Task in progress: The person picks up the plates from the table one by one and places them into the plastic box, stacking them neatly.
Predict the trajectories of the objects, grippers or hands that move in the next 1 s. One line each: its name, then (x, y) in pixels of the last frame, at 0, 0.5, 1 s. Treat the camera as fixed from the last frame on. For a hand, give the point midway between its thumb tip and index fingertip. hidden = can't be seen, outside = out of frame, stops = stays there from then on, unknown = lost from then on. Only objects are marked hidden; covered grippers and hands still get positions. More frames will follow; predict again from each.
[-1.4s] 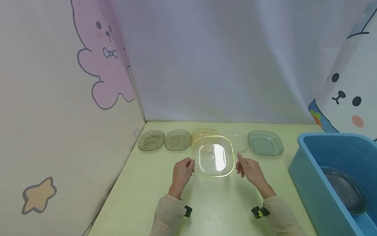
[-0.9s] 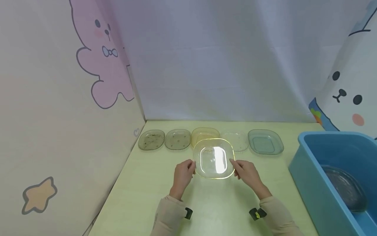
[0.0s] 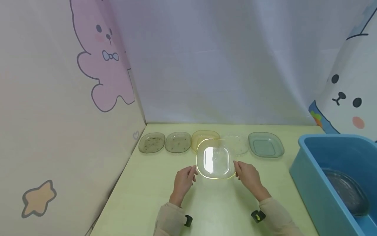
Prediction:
clear gold-rimmed square plate: (216, 159) (220, 150) (226, 130)
right hand: (235, 168) (241, 157) (248, 138)

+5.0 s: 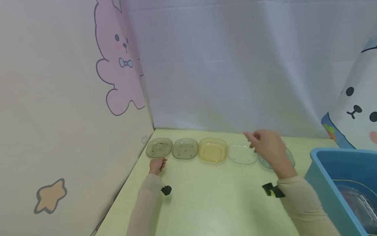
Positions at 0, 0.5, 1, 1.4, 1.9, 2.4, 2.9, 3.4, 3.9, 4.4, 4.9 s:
smoky gray speckled plate: (159, 148) (159, 148) (159, 147) (159, 148) (159, 148) (179, 158) (201, 167) (220, 171) (228, 176) (229, 178) (230, 174)
left hand: (164, 159) (160, 158) (158, 158) (155, 158) (152, 160) (164, 169) (184, 174) (201, 176) (208, 179) (209, 180) (211, 176)
right hand: (247, 140) (260, 182) (277, 204) (265, 200) (261, 198) (257, 191) (257, 188) (255, 185) (250, 186) (247, 189) (248, 185)

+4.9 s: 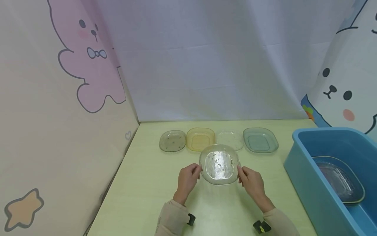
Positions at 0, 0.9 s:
smoky gray speckled plate: (220, 165) (222, 141)
right hand: (238, 173) (243, 149)

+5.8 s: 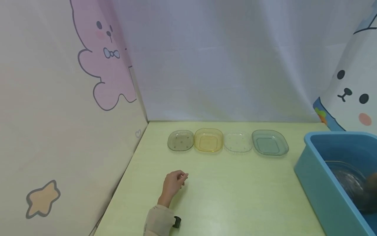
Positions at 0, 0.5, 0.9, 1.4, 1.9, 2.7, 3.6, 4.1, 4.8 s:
left hand: (187, 176) (187, 175) (187, 173) (186, 172) (185, 170) (188, 167) (182, 150) (180, 150) (177, 147)

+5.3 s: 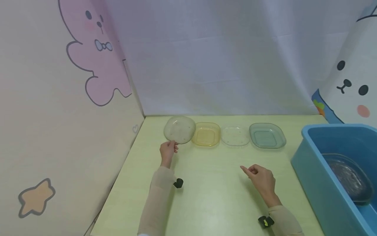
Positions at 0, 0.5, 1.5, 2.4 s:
smoky gray speckled plate: (180, 130) (191, 140) (220, 161) (221, 163)
left hand: (175, 143) (180, 151) (203, 164) (204, 166)

